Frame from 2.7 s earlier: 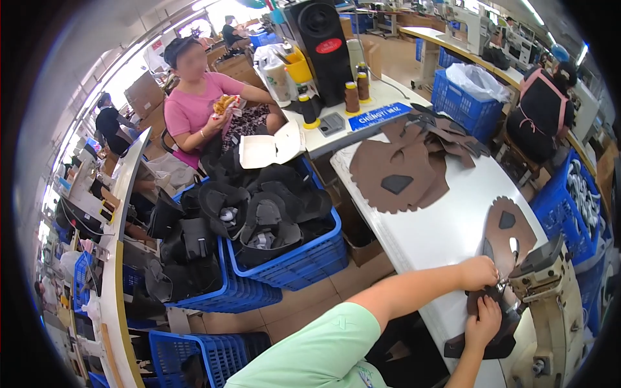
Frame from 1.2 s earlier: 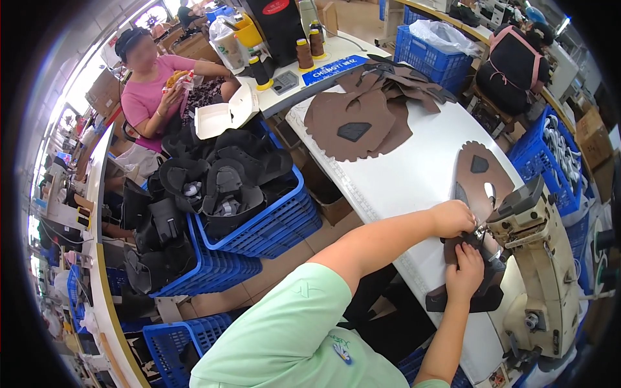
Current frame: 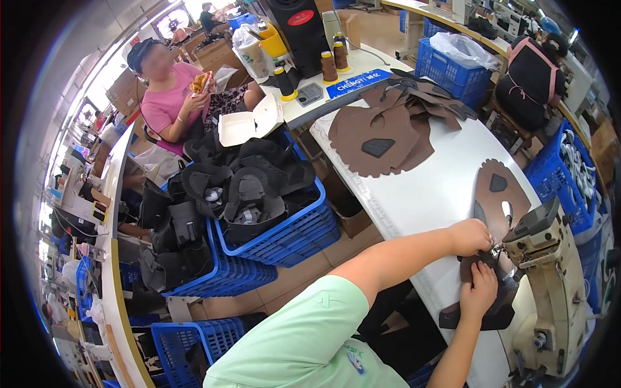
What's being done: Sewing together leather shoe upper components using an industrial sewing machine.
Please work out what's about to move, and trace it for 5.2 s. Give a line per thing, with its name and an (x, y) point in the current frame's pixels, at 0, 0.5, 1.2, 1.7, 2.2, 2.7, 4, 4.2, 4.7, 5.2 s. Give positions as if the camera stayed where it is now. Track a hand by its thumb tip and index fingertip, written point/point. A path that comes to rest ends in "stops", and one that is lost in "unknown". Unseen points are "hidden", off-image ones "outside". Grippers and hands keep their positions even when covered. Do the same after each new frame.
brown leather shoe upper with black patches: (493, 248) (492, 249) (492, 248) (493, 248) (482, 250) (482, 254) (482, 250) (484, 248) (483, 247) (493, 244)

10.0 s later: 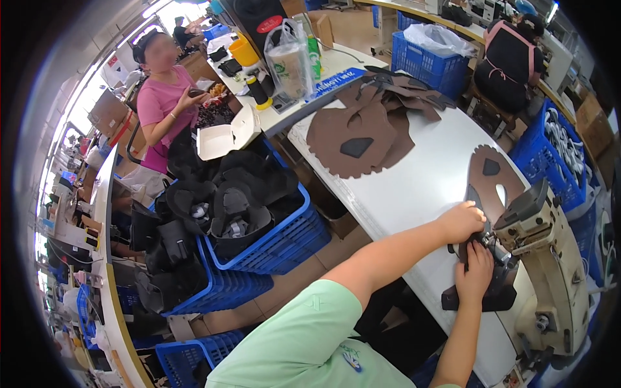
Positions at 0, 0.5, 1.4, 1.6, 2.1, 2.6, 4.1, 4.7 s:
brown leather shoe upper with black patches: (487, 229) (487, 230) (481, 232) (481, 231) (481, 231) (488, 229) (472, 236) (472, 228)
left hand: (472, 232)/(478, 232) (471, 230)/(479, 230) (469, 228)/(478, 228) (469, 228)/(478, 227) (469, 228)/(477, 228) (471, 232)/(478, 231) (463, 224)/(476, 225) (451, 244)/(466, 236)
right hand: (464, 264)/(472, 246) (463, 263)/(471, 245) (459, 261)/(468, 245) (460, 261)/(467, 244) (460, 262)/(468, 244) (463, 263)/(470, 245) (453, 260)/(463, 245) (468, 273)/(470, 259)

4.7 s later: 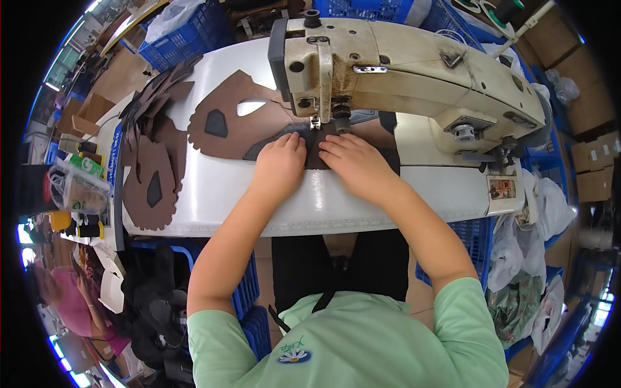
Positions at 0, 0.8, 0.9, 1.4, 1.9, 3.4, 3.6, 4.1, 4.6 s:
left hand: (296, 160)/(301, 139) (294, 157)/(307, 136) (295, 162)/(308, 140) (301, 165)/(315, 143) (301, 161)/(311, 141) (297, 156)/(305, 142) (296, 156)/(305, 141) (298, 156)/(307, 139) (291, 160)/(303, 147)
right hand: (335, 166)/(323, 154) (344, 159)/(328, 144) (341, 157)/(331, 147) (342, 154)/(335, 144) (341, 158)/(333, 146) (339, 155)/(329, 145) stops

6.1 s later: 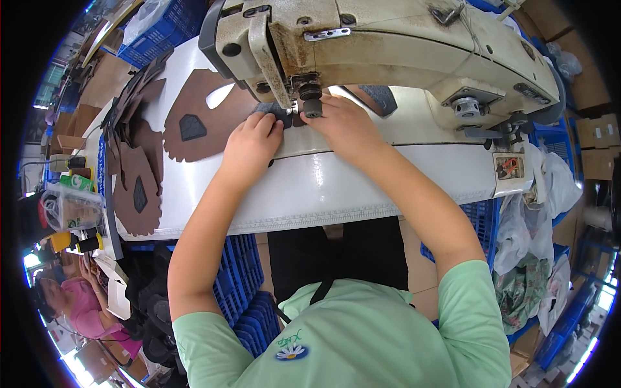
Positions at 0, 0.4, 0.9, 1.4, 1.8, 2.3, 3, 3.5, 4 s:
brown leather shoe upper with black patches: (257, 105) (251, 101) (242, 97) (235, 104) (231, 103) (229, 103) (222, 104) (222, 103) (221, 110)
left hand: (274, 135)/(280, 123) (280, 126)/(281, 118) (280, 114)/(274, 116) (275, 121)/(278, 110) (273, 123)/(277, 113) (271, 125)/(276, 116) (273, 119)/(279, 109) (276, 117)/(280, 109) (259, 119)/(270, 103)
right hand: (316, 126)/(310, 118) (315, 119)/(310, 113) (315, 113)/(310, 105) (316, 113)/(309, 105) (314, 113)/(308, 106) (314, 112)/(307, 105) (508, 136)/(510, 121) (561, 84)/(550, 86) (516, 164)/(513, 158)

